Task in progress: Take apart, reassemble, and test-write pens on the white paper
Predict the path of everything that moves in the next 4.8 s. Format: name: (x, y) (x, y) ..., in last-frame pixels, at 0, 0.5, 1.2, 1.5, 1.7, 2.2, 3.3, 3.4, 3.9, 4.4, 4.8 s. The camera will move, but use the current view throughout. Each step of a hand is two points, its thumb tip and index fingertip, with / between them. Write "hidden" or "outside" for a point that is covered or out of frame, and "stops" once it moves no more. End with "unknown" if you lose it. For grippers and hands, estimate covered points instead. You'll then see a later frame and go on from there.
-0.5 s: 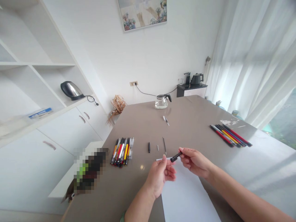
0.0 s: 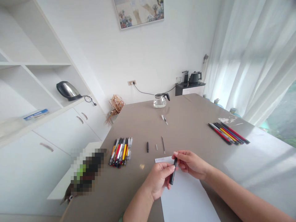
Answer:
black pen barrel: (173, 171) (173, 158) (171, 167) (171, 159) (169, 172) (168, 171) (168, 172) (168, 172) (170, 169) (169, 169) (168, 167)
short white pen mechanism piece: hidden hidden hidden hidden hidden hidden hidden hidden (178, 153) (170, 144) (170, 144)
black pen end cap with clip: (172, 181) (169, 159) (167, 173) (167, 161) (167, 179) (163, 180) (163, 181) (163, 181) (172, 183) stops
left hand: (175, 166)/(178, 170) (167, 158)/(176, 165) (170, 161)/(177, 168) (165, 156)/(176, 168) (171, 162)/(176, 168) (171, 164)/(176, 167) (170, 165)/(176, 167) (170, 165)/(177, 167) (169, 161)/(173, 164) (168, 161)/(171, 164) (167, 160)/(170, 163)
right hand: (176, 154)/(176, 160) (178, 153)/(178, 156) (176, 156)/(176, 159) (176, 154)/(175, 157) (174, 158)/(172, 161) (176, 156)/(173, 160) (177, 157)/(173, 160) (176, 157)/(174, 160) (179, 151)/(176, 153) (172, 143)/(170, 145) (172, 142)/(170, 144)

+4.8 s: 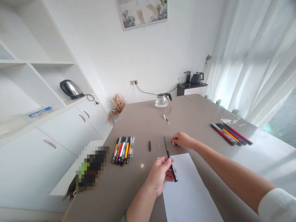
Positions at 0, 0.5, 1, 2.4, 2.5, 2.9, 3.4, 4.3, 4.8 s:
black pen barrel: (172, 166) (163, 155) (163, 154) (163, 155) (163, 155) (163, 154) (163, 154) (176, 161) (174, 158)
black pen end cap with clip: (175, 178) (170, 163) (171, 161) (180, 142) stops
left hand: (170, 158)/(173, 162) (165, 154)/(166, 157) (167, 155)/(170, 156) (166, 156)/(169, 158) (166, 156)/(169, 157) (167, 155)/(169, 157) (167, 155)/(170, 159) (179, 165)/(179, 168) (169, 156)/(170, 154)
right hand: (174, 141)/(173, 143) (173, 167)/(177, 175) (172, 165)/(176, 172) (180, 139)/(184, 144) (182, 139)/(184, 145) (173, 167)/(173, 169) (174, 165)/(175, 170) (179, 154)/(176, 152) (181, 152)/(181, 156)

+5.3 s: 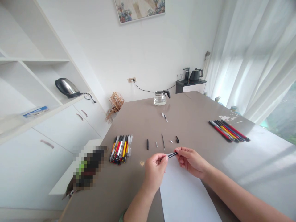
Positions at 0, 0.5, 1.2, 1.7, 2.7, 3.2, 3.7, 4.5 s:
black pen barrel: (171, 155) (169, 158) (168, 156) (168, 155) (193, 137) (191, 138) stops
white pen click plunger: hidden (179, 146) (184, 139) stops
left hand: (167, 157)/(168, 157) (167, 163)/(171, 161) (168, 161)/(169, 160) (171, 160)/(172, 161) (175, 169)/(176, 164) (175, 167)/(176, 164) (174, 167)/(178, 169) (158, 159)/(157, 156)
right hand: (177, 150)/(176, 153) (182, 145)/(179, 144) (185, 137)/(182, 138) (172, 159)/(171, 162) (195, 137)/(197, 138) (193, 137)/(197, 139) (195, 133)/(198, 139) (205, 132)/(204, 136)

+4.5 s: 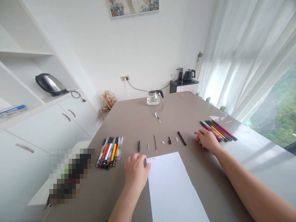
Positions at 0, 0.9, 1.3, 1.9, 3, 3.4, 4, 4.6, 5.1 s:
black pen barrel: (182, 138) (185, 134) (154, 160) (159, 166) (159, 165) (159, 165) (153, 160) stops
white pen click plunger: (177, 139) (177, 139) (177, 139) (177, 140) (164, 159) (163, 158) hidden hidden hidden
left hand: (149, 163)/(147, 159) (144, 156)/(146, 159) (157, 159)/(162, 160) (161, 167)/(164, 166) (161, 167)/(165, 166) (163, 167)/(165, 169) (150, 158)/(157, 160) (154, 160)/(158, 163) (155, 161)/(158, 162)
right hand: (196, 133)/(196, 136) (187, 139)/(190, 144) (165, 165)/(163, 170) (178, 140)/(176, 139) (166, 160)/(166, 160) (167, 160)/(162, 161) (179, 142)/(177, 145) (170, 140)/(170, 140) (173, 143)/(171, 143)

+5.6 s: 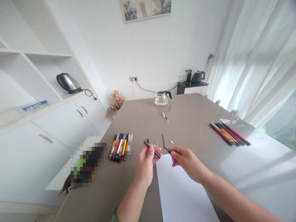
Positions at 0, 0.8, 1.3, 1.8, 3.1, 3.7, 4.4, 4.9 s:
black pen barrel: (152, 149) (156, 151) (157, 152) (158, 153) (159, 154) (160, 154) (165, 159) (168, 160)
short white pen mechanism piece: (172, 142) (172, 142) (172, 142) (172, 142) (172, 142) (172, 142) (174, 147) (177, 155)
black pen end cap with clip: (168, 151) (166, 159) (167, 161) (166, 162) (165, 161) (161, 163) hidden hidden
left hand: (153, 148)/(156, 148) (157, 149)/(158, 149) (157, 151)/(159, 150) (157, 150)/(160, 150) (158, 151)/(161, 153) (162, 153)/(165, 153) (168, 160)/(171, 158) (171, 162)/(174, 160)
right hand: (173, 152)/(169, 152) (171, 160)/(167, 162) (170, 161)/(166, 164) (170, 161)/(166, 163) (169, 163)/(171, 165) (177, 142)/(177, 144) (174, 141)/(174, 143) (180, 154)/(176, 154)

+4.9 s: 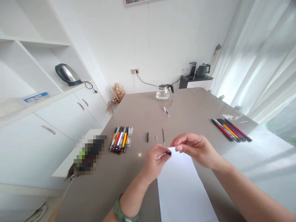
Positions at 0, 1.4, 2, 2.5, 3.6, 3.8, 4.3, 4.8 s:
black pen barrel: (166, 154) (153, 143) (157, 145) (162, 147) (167, 151) (167, 149) (166, 147) (150, 139)
thin ink refill: (163, 136) (163, 136) (173, 130) (185, 123) (175, 134) (173, 136) (172, 134) (152, 125)
left hand: (170, 155)/(173, 154) (156, 142)/(158, 141) (160, 145)/(162, 143) (165, 149)/(167, 146) (170, 154)/(174, 152) (169, 152)/(173, 150) (166, 149)/(170, 149) (152, 140)/(155, 137)
right hand: (179, 148)/(176, 148) (168, 135)/(170, 137) (171, 136)/(169, 135) (187, 121)/(188, 123) (178, 132)/(177, 135) (174, 136)/(173, 140) (172, 137)/(170, 141) (161, 136)/(163, 137)

